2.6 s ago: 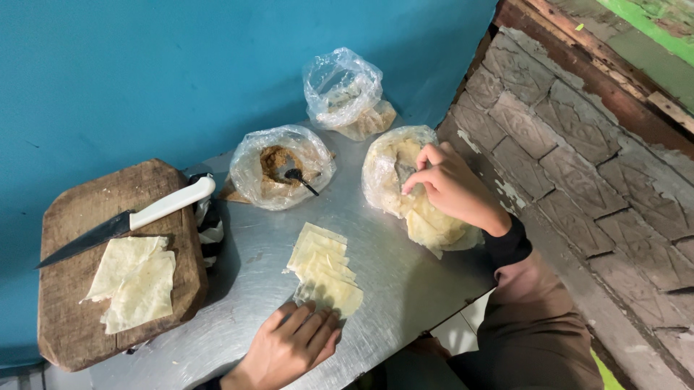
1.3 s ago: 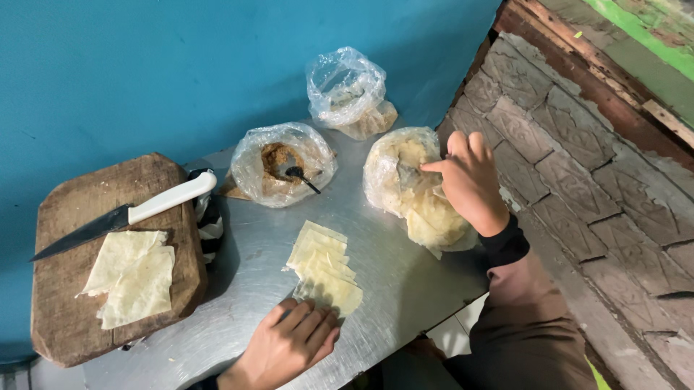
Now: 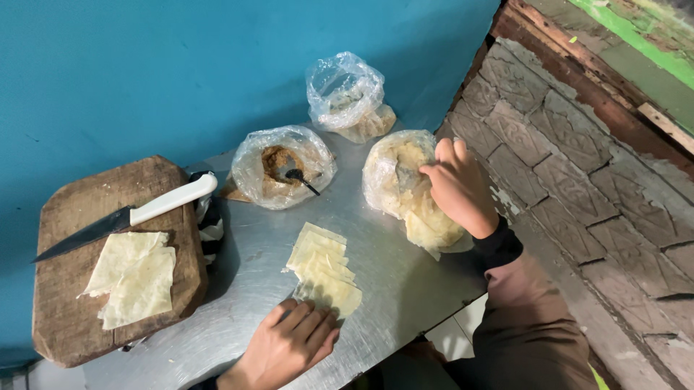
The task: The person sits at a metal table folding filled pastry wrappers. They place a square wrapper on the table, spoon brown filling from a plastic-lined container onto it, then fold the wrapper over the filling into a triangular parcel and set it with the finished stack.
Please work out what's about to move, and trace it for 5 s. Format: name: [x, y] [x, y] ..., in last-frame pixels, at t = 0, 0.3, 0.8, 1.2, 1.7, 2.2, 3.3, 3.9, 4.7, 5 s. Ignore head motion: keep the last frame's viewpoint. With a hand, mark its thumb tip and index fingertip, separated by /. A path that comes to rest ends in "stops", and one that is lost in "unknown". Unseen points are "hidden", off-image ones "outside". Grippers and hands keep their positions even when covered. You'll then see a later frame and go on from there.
left hand: [332, 332]/[323, 321] [332, 333]/[325, 321] [330, 335]/[332, 316] [334, 338]/[327, 315] [338, 335]/[324, 307] stops
right hand: [433, 175]/[424, 171] [425, 179]/[424, 179] [434, 168]/[416, 171] [372, 260]/[341, 275] [363, 263]/[320, 276] [362, 263]/[326, 266] [346, 230]/[326, 246] [336, 245]/[317, 247] [353, 246]/[318, 262] [364, 253]/[323, 279]

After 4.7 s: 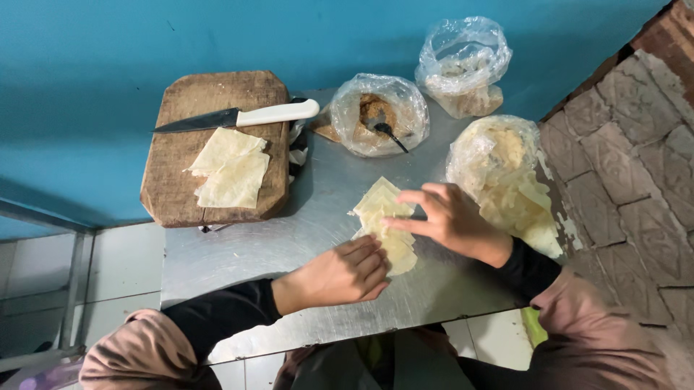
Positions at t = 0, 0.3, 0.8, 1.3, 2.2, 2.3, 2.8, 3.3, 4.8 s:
right hand: [419, 214]/[384, 216] [427, 224]/[382, 233] [415, 225]/[381, 229] [417, 212]/[377, 213] [420, 189]/[384, 184] [418, 194]/[382, 190] [415, 202]/[378, 200] [418, 200]/[382, 193] [419, 190]/[384, 181]

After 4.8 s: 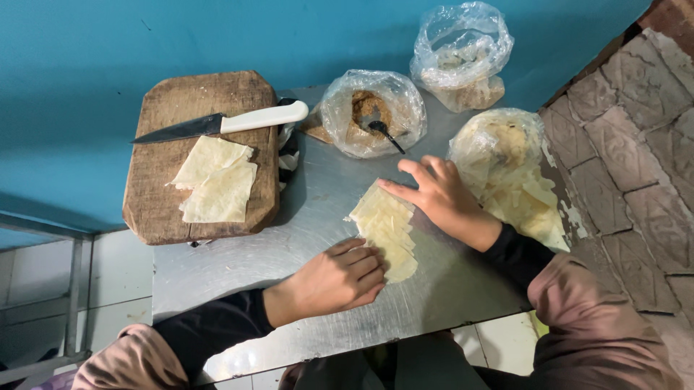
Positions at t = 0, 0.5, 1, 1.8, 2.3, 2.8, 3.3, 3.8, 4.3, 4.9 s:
right hand: [418, 190]/[380, 181] [519, 158]/[496, 143] [509, 167]/[509, 168] [510, 162]/[507, 160] [508, 161]/[513, 169] [520, 157]/[500, 163] [414, 190]/[384, 192] [419, 197]/[380, 191] [421, 196]/[387, 184] [419, 192]/[387, 181]

